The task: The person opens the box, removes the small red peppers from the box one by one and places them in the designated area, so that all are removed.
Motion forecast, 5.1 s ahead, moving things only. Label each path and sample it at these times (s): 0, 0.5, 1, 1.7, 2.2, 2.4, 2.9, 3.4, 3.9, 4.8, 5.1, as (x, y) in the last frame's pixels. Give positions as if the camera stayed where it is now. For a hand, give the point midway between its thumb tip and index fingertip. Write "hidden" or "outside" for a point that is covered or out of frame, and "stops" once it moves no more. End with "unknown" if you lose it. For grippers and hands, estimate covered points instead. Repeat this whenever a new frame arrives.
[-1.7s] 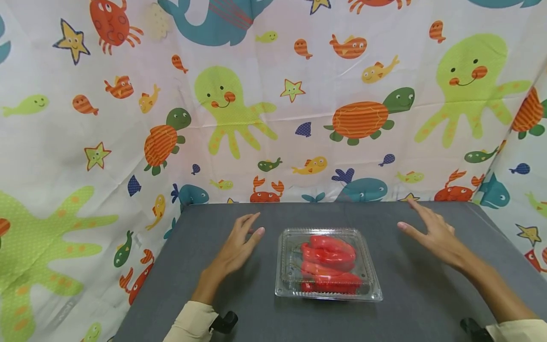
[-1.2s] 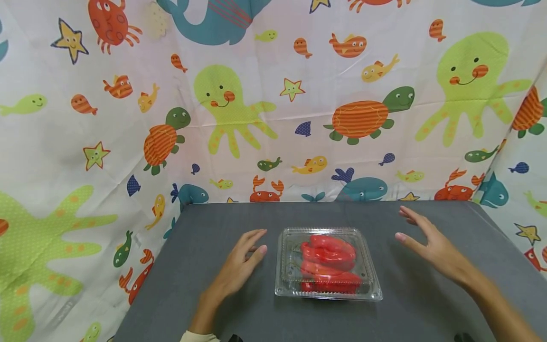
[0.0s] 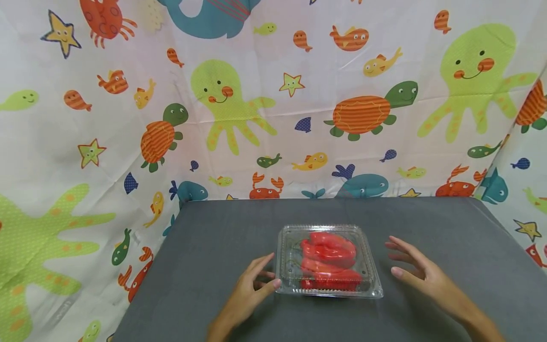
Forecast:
left hand: (279, 264) (282, 269) (284, 271) (286, 273) (286, 273) (286, 273) (287, 274) (285, 275) (283, 274) (283, 273) (282, 270)
right hand: (389, 248) (381, 260) (374, 271) stops

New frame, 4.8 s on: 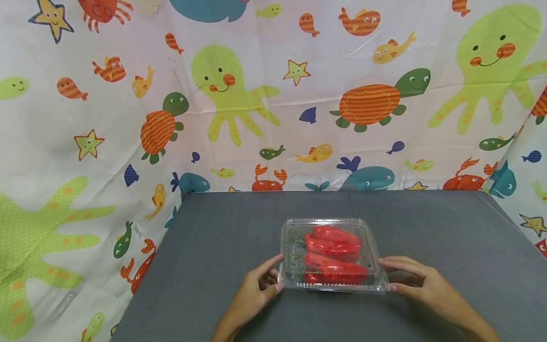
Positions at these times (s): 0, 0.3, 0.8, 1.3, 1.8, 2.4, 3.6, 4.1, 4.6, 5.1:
clear plastic clamshell box: (332, 255) (331, 254) (331, 253) (330, 251) (330, 250) (330, 244) (326, 237) stops
left hand: (286, 268) (285, 265) (285, 265) (285, 262) (286, 252) (290, 244) stops
right hand: (382, 271) (381, 270) (383, 262) (381, 246) (378, 233) (373, 221) (362, 209) (361, 212) (361, 217) (367, 217)

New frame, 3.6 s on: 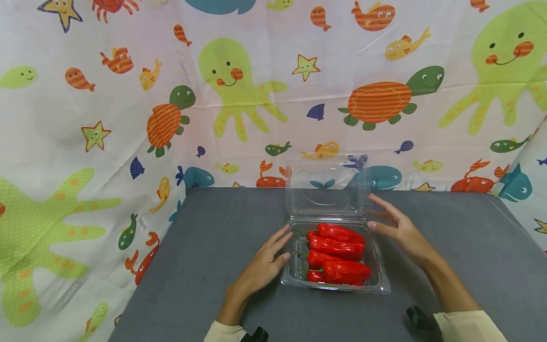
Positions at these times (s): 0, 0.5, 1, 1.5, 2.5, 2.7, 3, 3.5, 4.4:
right hand: (369, 208) (367, 212) (367, 216) (373, 217) (378, 223) (378, 227) (374, 233) (367, 240) (353, 251)

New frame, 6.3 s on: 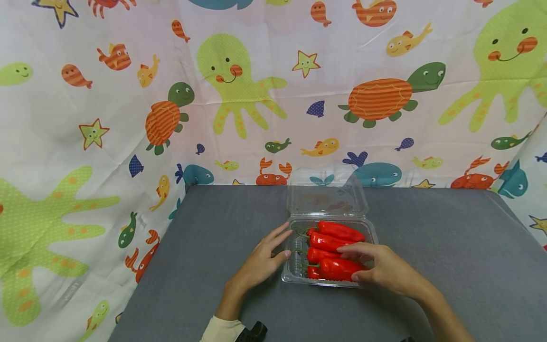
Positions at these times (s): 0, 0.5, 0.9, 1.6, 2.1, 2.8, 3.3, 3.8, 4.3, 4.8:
small red pepper: (342, 269) (341, 269) (342, 267) (346, 250) (354, 244) (367, 229) (377, 220) (386, 214) (392, 215) (395, 216)
right hand: (344, 263) (345, 263) (347, 261) (352, 248) (359, 243) (372, 228) (382, 222) (393, 217) (398, 217) (401, 220)

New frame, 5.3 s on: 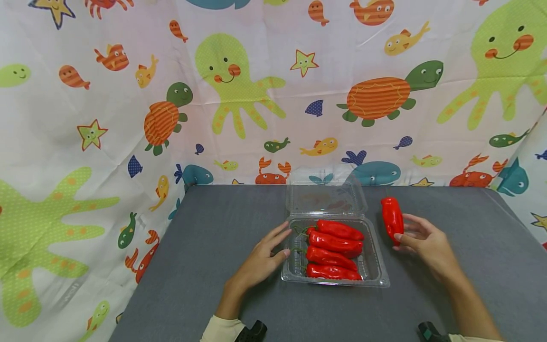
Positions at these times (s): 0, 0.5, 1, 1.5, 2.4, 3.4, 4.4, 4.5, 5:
right hand: (397, 223) (396, 227) (396, 230) (396, 231) (399, 223) (378, 221) (358, 231) (357, 232) (353, 235)

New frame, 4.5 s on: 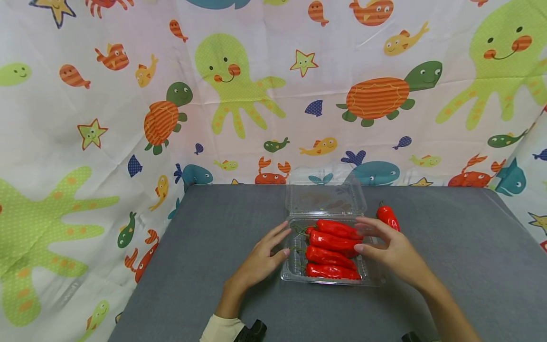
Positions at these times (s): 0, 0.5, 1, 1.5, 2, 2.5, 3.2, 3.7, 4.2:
small red pepper: (334, 242) (334, 242) (334, 242) (333, 242) (333, 241) (333, 243) (337, 245) (342, 238) (353, 225)
right hand: (356, 232) (352, 234) (345, 240) (344, 242) (344, 245) (345, 246) (348, 247) (352, 244) (361, 233)

